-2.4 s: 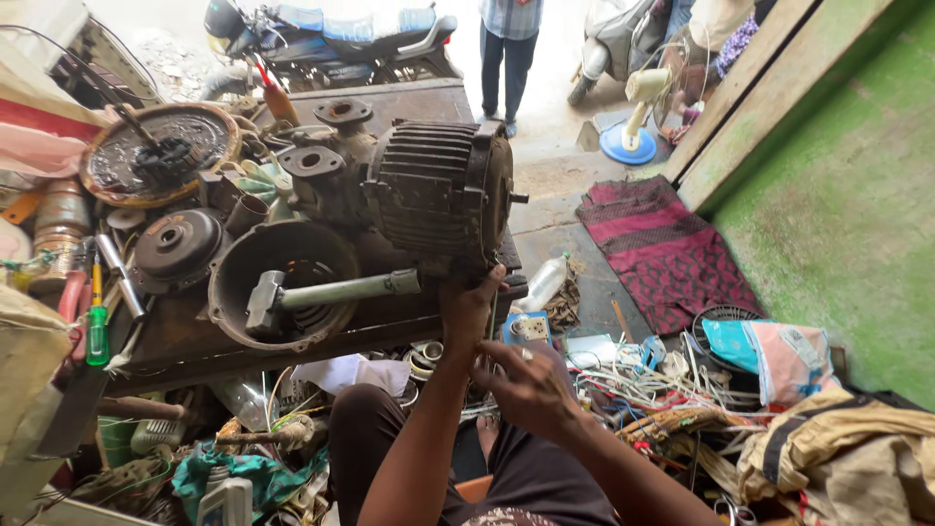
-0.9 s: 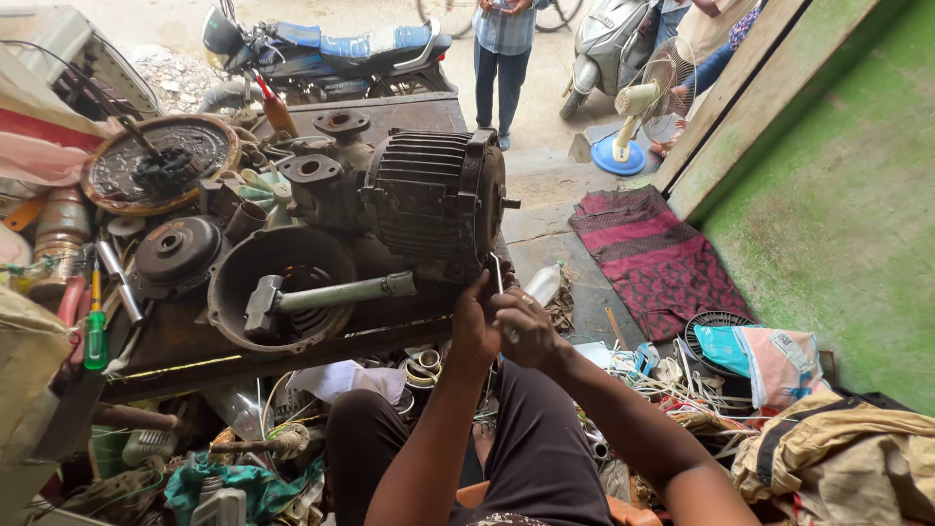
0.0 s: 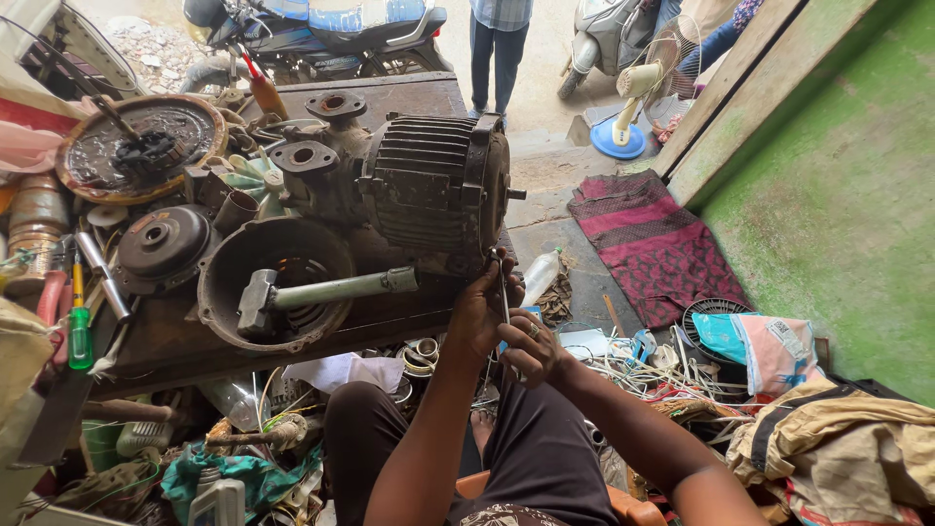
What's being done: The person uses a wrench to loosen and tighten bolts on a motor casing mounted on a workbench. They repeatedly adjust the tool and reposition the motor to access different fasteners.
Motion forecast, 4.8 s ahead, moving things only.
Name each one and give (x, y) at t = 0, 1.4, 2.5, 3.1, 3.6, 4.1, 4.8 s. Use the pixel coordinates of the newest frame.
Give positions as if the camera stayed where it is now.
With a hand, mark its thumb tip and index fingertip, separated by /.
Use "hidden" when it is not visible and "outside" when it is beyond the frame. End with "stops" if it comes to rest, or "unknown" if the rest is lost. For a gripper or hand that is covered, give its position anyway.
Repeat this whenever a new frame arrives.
silver ring wrench: (505, 304) (531, 229) (530, 223) (501, 284) (526, 224) (494, 296) (497, 293)
left hand: (492, 263)/(502, 253) (500, 264)/(508, 254) (496, 265)/(507, 255) (490, 274)/(501, 269) (494, 264)/(508, 253) (500, 271)/(516, 259) (496, 271)/(510, 270)
right hand: (502, 349)/(510, 350) (555, 197)/(561, 198) (550, 183)/(551, 185) (493, 278)/(493, 272) (549, 186)/(549, 184) (468, 323)/(484, 322) (482, 335)/(498, 336)

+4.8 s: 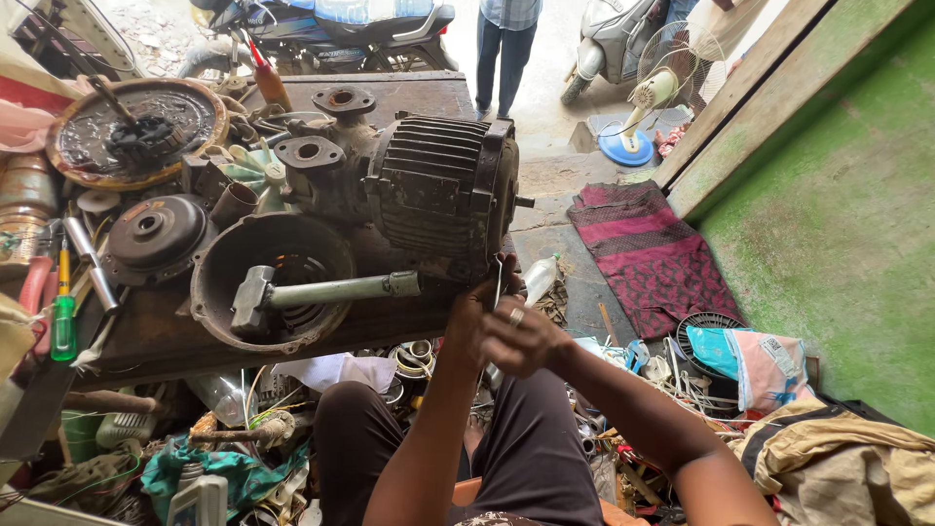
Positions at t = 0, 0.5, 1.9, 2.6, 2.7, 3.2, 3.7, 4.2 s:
silver ring wrench: (497, 300) (527, 226) (493, 297) (521, 206) (526, 223) (493, 296) (495, 293) (501, 247)
right hand: (480, 341)/(496, 343) (547, 178)/(541, 186) (467, 341)/(480, 340) (524, 167)/(518, 172) (541, 182)/(533, 190) (477, 344)/(486, 340) (468, 341)/(481, 339) (485, 243)/(490, 242)

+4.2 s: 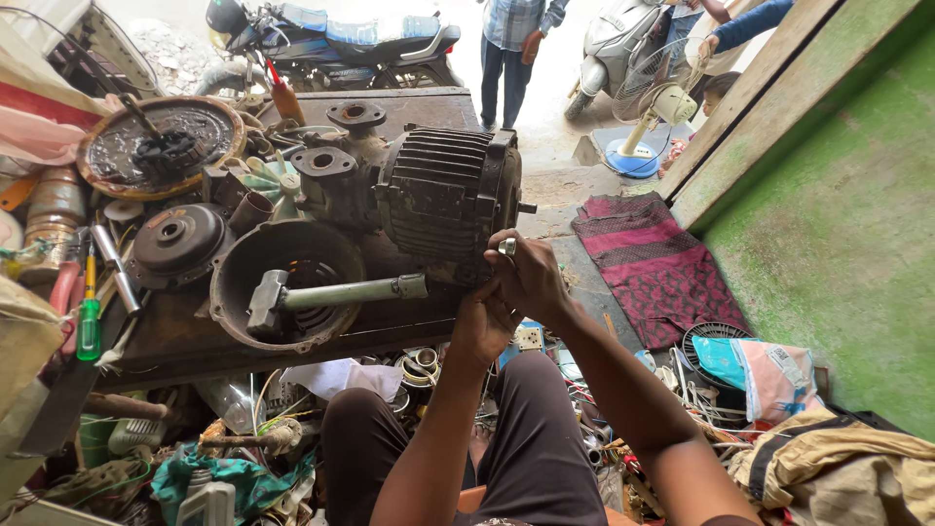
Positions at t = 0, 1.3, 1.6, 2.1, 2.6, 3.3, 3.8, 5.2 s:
silver ring wrench: (505, 254) (503, 308) (499, 308) (498, 306) (497, 309) (529, 333) (496, 247) (520, 173)
left hand: (494, 277)/(506, 269) (495, 283)/(503, 273) (491, 281)/(505, 270) (491, 282)/(505, 268) (496, 320)/(510, 309) (515, 279)/(517, 275) (482, 227)/(471, 201) (512, 210)/(474, 148)
right hand: (490, 251)/(495, 250) (492, 357)/(498, 344) (482, 363)/(480, 350) (481, 357)/(483, 342) (475, 319)/(486, 315) (536, 343)/(528, 318) (502, 279)/(506, 250) (531, 125)/(534, 132)

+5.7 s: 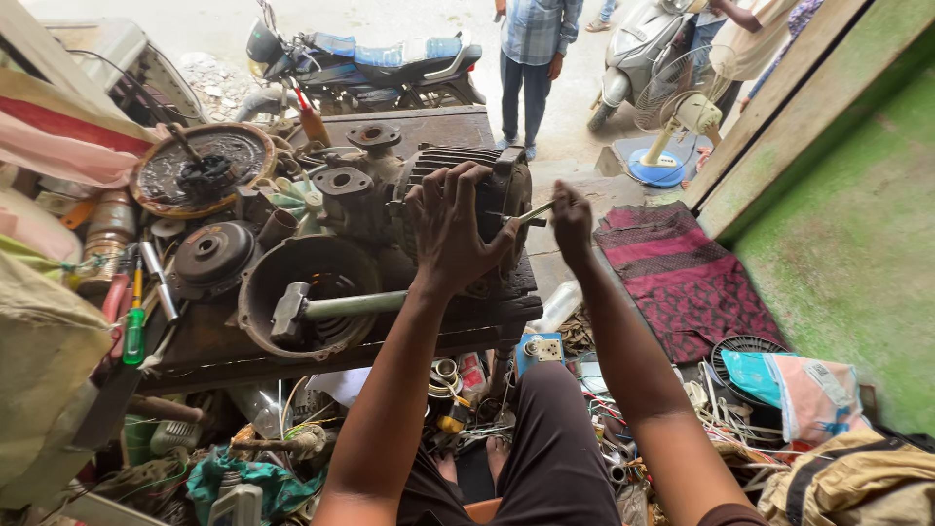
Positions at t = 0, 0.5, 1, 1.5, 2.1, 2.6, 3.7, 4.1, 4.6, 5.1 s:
silver ring wrench: (538, 212) (536, 254) (520, 282) (515, 205) (539, 172) (550, 194) (551, 223) (536, 260) (531, 265) (523, 295)
left hand: (515, 226)/(484, 170) (512, 226)/(485, 171) (511, 222)/(486, 177) (505, 223)/(481, 174) (515, 230)/(485, 185) (532, 235)/(501, 195) (539, 240)/(483, 182) (523, 230)/(484, 180) (517, 216)/(485, 182) (518, 211)/(486, 182)
right hand: (557, 178)/(549, 199) (551, 265)/(548, 276) (518, 314)/(518, 305) (500, 190)/(506, 188) (554, 118)/(556, 132) (560, 150)/(556, 169) (566, 202)/(569, 226) (547, 253)/(541, 290) (531, 279)/(533, 282) (512, 344)/(526, 341)

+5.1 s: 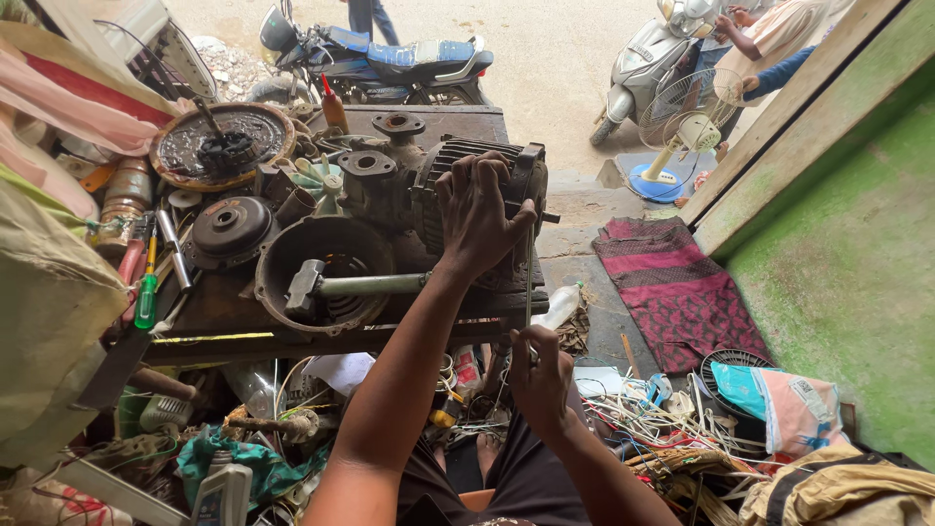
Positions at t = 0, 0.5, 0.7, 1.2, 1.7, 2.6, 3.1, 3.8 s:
silver ring wrench: (529, 289) (526, 281) (525, 273) (560, 180) (560, 193) hidden hidden (587, 178)
dark finned pump motor: (456, 199) (456, 199) (456, 199) (456, 199) (456, 199) (460, 198) (463, 197) (490, 186)
metal-handled hammer: (364, 285) (364, 285) (364, 285) (364, 285) (364, 285) (373, 284) (336, 322) (299, 339)
bowl-shaped metal motor fan cover: (324, 275) (324, 275) (324, 275) (324, 275) (324, 275) (328, 275) (306, 280) (285, 292)
left hand: (529, 208)/(501, 177) (533, 236)/(501, 176) (535, 214)/(503, 179) (531, 221)/(505, 181) (543, 220)/(513, 175) (421, 298)/(380, 268) (351, 316)/(353, 303) (333, 344)/(308, 312)
right hand: (514, 336)/(529, 334) (493, 346)/(510, 340) (498, 342)/(515, 336) (565, 125)/(564, 114) (585, 108)/(578, 137) (496, 217)/(533, 190) (508, 214)/(535, 181) (567, 173)/(573, 145)

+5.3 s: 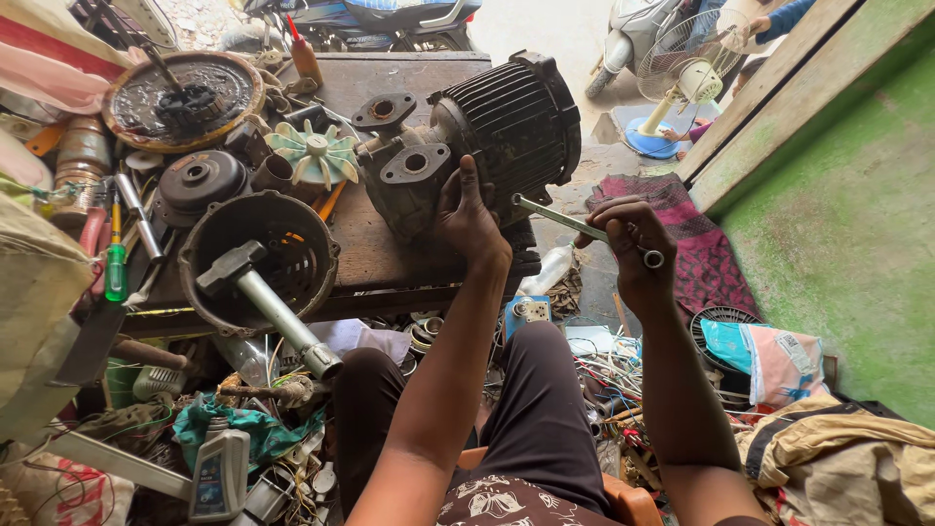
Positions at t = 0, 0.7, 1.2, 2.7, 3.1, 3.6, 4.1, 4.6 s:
silver ring wrench: (581, 226) (518, 160) (473, 113) (537, 156) (564, 179) (547, 176) (499, 157) (501, 134)
left hand: (469, 162)/(472, 168) (488, 177)/(467, 163) (481, 167)/(473, 161) (483, 171)/(474, 160) (478, 179)/(469, 169) (484, 165)/(470, 155) (479, 176)/(472, 157) (483, 168)/(473, 155)
right hand: (610, 223)/(601, 221) (530, 128)/(532, 129) (448, 79)/(452, 51) (557, 138)/(567, 133) (597, 162)/(608, 153) (546, 158)/(545, 150) (496, 164)/(503, 162) (523, 103)/(544, 124)

